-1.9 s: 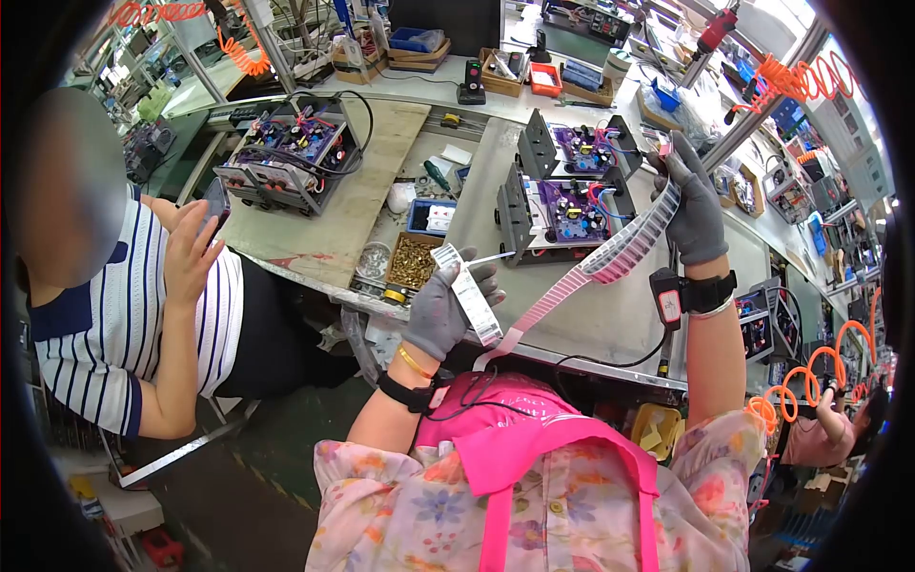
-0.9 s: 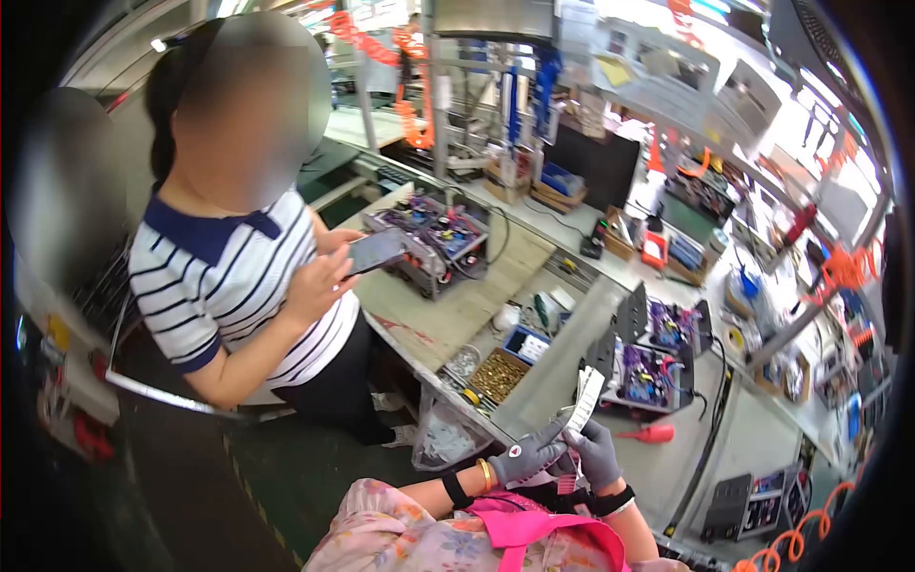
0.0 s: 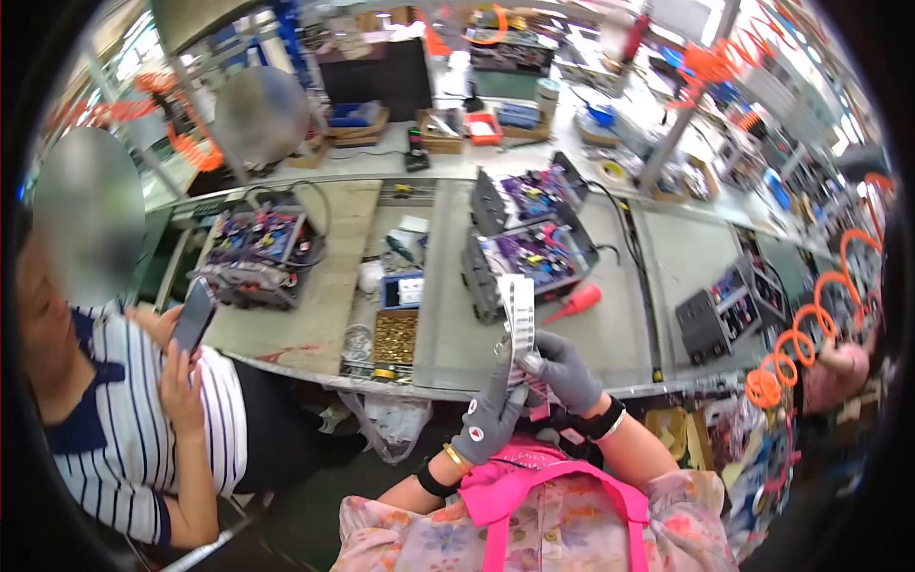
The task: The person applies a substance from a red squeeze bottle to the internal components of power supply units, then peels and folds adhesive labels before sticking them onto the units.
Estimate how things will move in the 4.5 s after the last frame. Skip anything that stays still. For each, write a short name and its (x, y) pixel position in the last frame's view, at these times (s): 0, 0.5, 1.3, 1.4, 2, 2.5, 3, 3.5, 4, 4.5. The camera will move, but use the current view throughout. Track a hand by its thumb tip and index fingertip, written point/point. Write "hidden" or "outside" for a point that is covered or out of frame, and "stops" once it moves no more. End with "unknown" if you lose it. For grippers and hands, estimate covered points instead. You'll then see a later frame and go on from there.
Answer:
long white barcode label strip: (532, 383) (577, 404) (665, 431) (682, 447) (713, 461) (734, 448) hidden hidden hidden hidden
short white barcode label strip: (519, 317) (587, 331) (703, 444) (723, 476) (762, 440) (766, 416) hidden hidden hidden hidden
left hand: (522, 387)/(501, 337) (564, 383)/(562, 350) (608, 391)/(608, 374) (586, 391)/(589, 378) (539, 398)/(535, 385) (389, 376)/(390, 370) (415, 309)/(404, 306) (481, 329)/(474, 321) (479, 318)/(464, 317) (494, 324)/(486, 313)
right hand: (521, 350)/(506, 338) (576, 352)/(567, 341) (735, 409)/(731, 402) (763, 435)/(762, 428) (781, 422)/(787, 414) (776, 407)/(785, 398) (672, 360)/(674, 349) (455, 306)/(444, 288) (526, 222)/(527, 219) (515, 206)/(507, 190)

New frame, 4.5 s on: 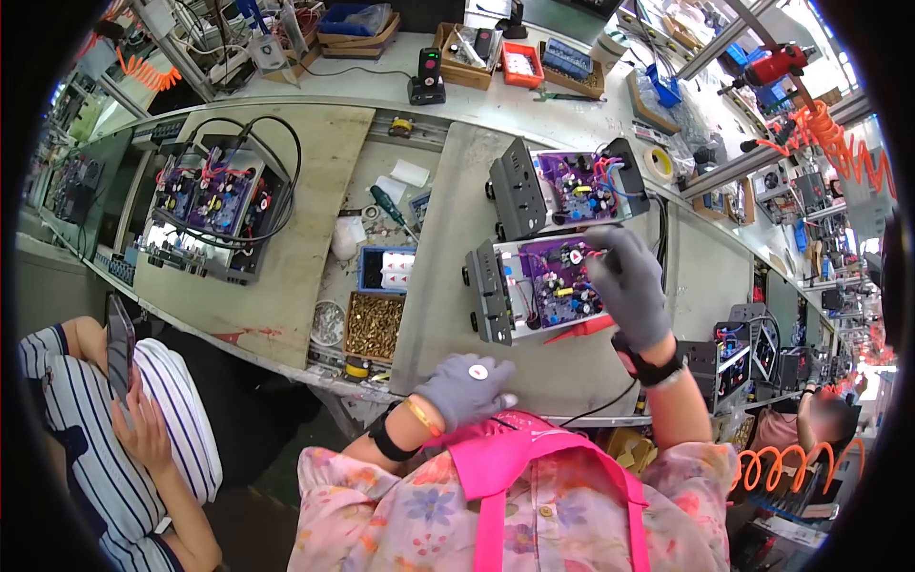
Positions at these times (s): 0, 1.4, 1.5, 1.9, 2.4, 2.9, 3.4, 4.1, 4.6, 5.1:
white sticker sheet with red marks: (396, 269) (396, 269) (396, 269) (396, 266) (372, 261) (491, 394) (524, 421) (558, 435) (567, 436) (549, 438)
left hand: (513, 401)/(504, 374) (382, 275)/(373, 266) (384, 267)/(371, 256) (395, 267)/(378, 258) (361, 262)/(358, 265) (464, 386)/(471, 379) (515, 429)/(519, 421) (556, 444)/(559, 437) (560, 448)/(564, 441) (543, 451)/(549, 443)
right hand: (590, 270)/(588, 244) (594, 184)/(593, 179) (616, 202)/(611, 192) (672, 326)/(665, 318) (650, 373)/(642, 364) (506, 411)/(502, 379) (538, 427)/(539, 414) (569, 443)/(577, 434) (579, 440)/(594, 433) (571, 447)/(580, 441)

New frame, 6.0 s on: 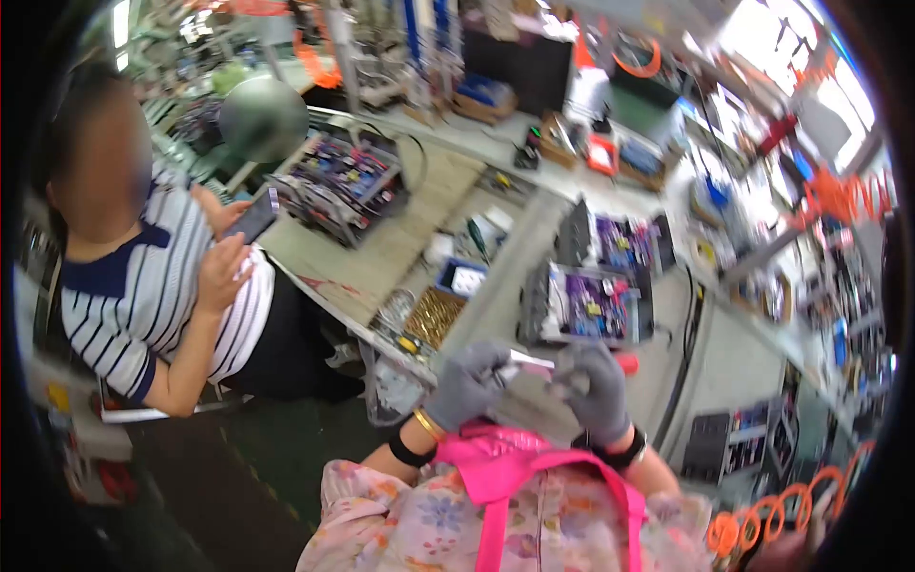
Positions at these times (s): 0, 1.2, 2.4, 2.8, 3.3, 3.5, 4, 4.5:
white sticker sheet with red marks: (529, 360) (554, 398) (518, 400) (532, 402) (552, 400) (552, 397) (543, 396) (540, 395)
small round white sticker: hidden (594, 365) (598, 385) (678, 294) (650, 335) hidden hidden hidden
left hand: (516, 372)/(515, 364) (548, 401)/(537, 391) (521, 374)/(506, 382) (540, 374)/(522, 383) (560, 374)/(540, 383) (561, 371)/(541, 378) (547, 371)/(528, 380) (544, 370)/(528, 379)
right hand: (550, 390)/(559, 365) (593, 391)/(599, 371) (609, 370)/(604, 367) (691, 308)/(686, 295) (661, 350)/(663, 331) (648, 299)/(649, 293) (623, 287)/(628, 285) (638, 355)/(632, 337)

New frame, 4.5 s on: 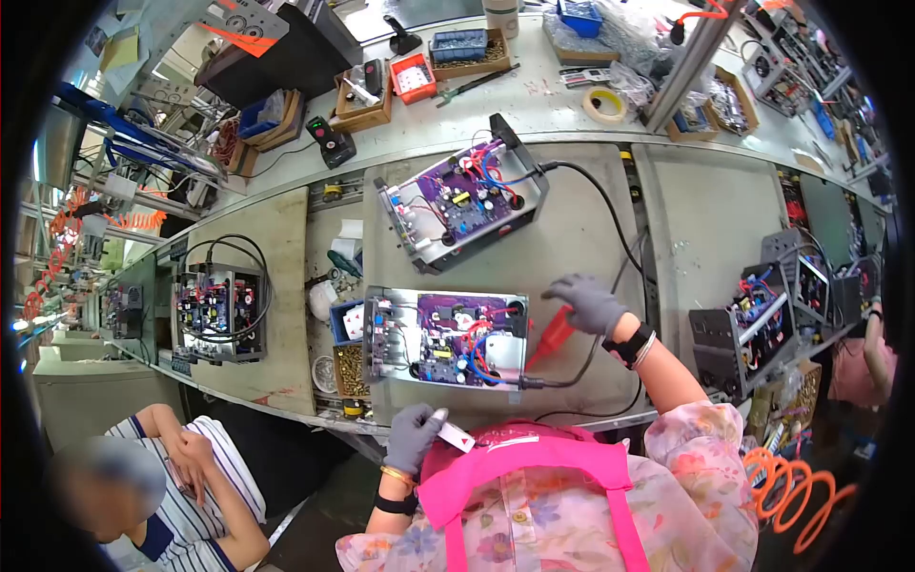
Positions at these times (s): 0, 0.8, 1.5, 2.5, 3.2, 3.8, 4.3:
red squeeze bottle: (555, 332) (651, 460) (678, 543) (693, 559) stops
long white barcode label strip: hidden (706, 480) (706, 480) (706, 480) (706, 480) (706, 474) (742, 531)
short white barcode label strip: hidden hidden (763, 487) (763, 487) (763, 487) (755, 471) (765, 562)
white sticker sheet with red marks: (456, 436) (473, 468) (656, 528) (674, 522) stops
left hand: (445, 412)/(436, 426) (462, 454)/(462, 455) (661, 519)/(654, 518) (655, 524)/(655, 520) (650, 516)/(650, 511) (636, 508)/(634, 501) (668, 529)/(670, 518)
right hand: (566, 310)/(547, 294) (632, 463)/(662, 452) (679, 545)/(690, 540) (679, 523)/(686, 521) (704, 524)/(710, 519) (748, 481)/(750, 480) (755, 566)/(760, 558)

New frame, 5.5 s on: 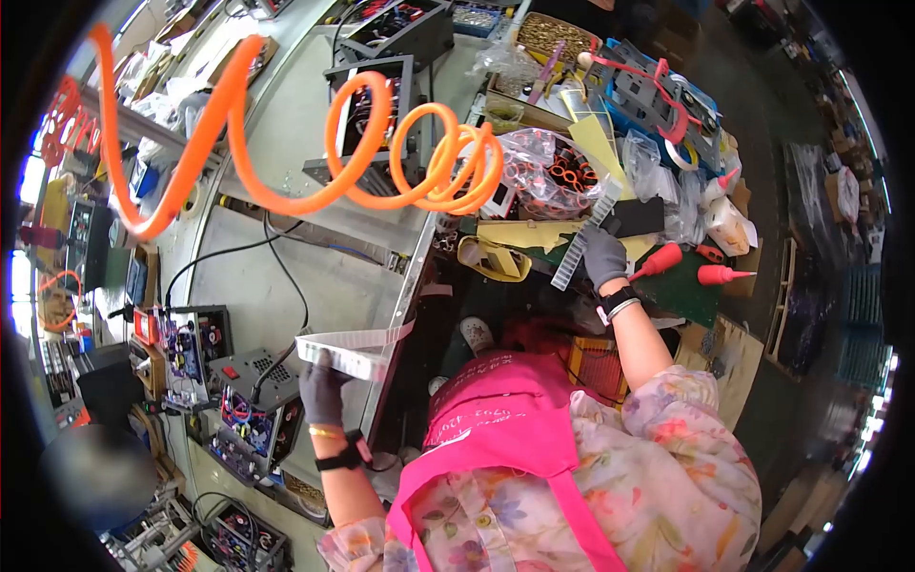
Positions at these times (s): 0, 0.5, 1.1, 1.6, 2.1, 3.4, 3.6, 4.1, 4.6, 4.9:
short white barcode label strip: (586, 236) (578, 241) (535, 340) (455, 375) (462, 386) (416, 346) (420, 340) (406, 336) (415, 335) (522, 261)
left hand: (321, 352)/(329, 344) (320, 359)/(308, 357) (533, 391)/(479, 315) (477, 396)/(458, 341) (471, 405)/(465, 344) (418, 338)/(416, 315) (415, 333)/(416, 314) (399, 325)/(408, 306) (413, 323)/(405, 289) (354, 359)/(345, 347)
right hand: (587, 243)/(587, 233) (574, 256)/(578, 242) (507, 357)/(508, 349) (492, 367)/(477, 325) (487, 385)/(465, 342) (455, 379)/(425, 325) (451, 376)/(427, 330) (441, 372)/(418, 328) (440, 364)/(417, 318) (550, 258)/(544, 235)

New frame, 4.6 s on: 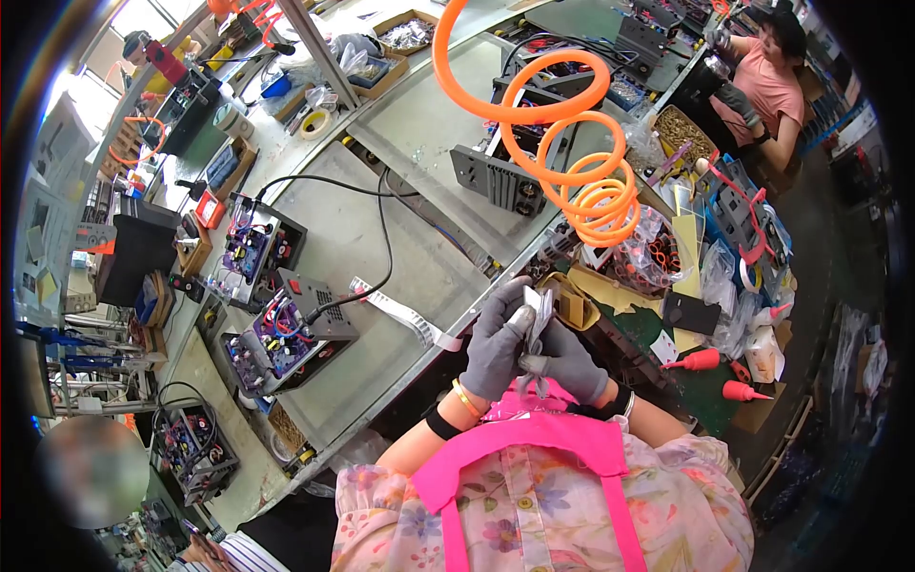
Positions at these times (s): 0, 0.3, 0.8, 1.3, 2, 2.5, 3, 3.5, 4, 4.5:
long white barcode label strip: (405, 315) (405, 315) (406, 312) (410, 337) (434, 353) (433, 327) (412, 332) (430, 339) (439, 333) (441, 332)
short white barcode label strip: (535, 317) (624, 299) (694, 233) (683, 242) stops
left hand: (523, 311)/(523, 283) (431, 328)/(423, 315) (419, 322)/(411, 329) (391, 338)/(405, 317) (424, 344)/(436, 334) (419, 342)/(433, 336) (417, 333)/(423, 323) (425, 338)/(428, 323) stops
right hand: (522, 357)/(518, 312) (634, 310)/(635, 291) (707, 257)/(718, 238) (516, 345)/(509, 330) (448, 388)/(434, 357) (463, 298)/(457, 289) (452, 360)/(438, 333) (454, 385)/(439, 342) (465, 365)/(453, 332) (472, 353)/(456, 329)

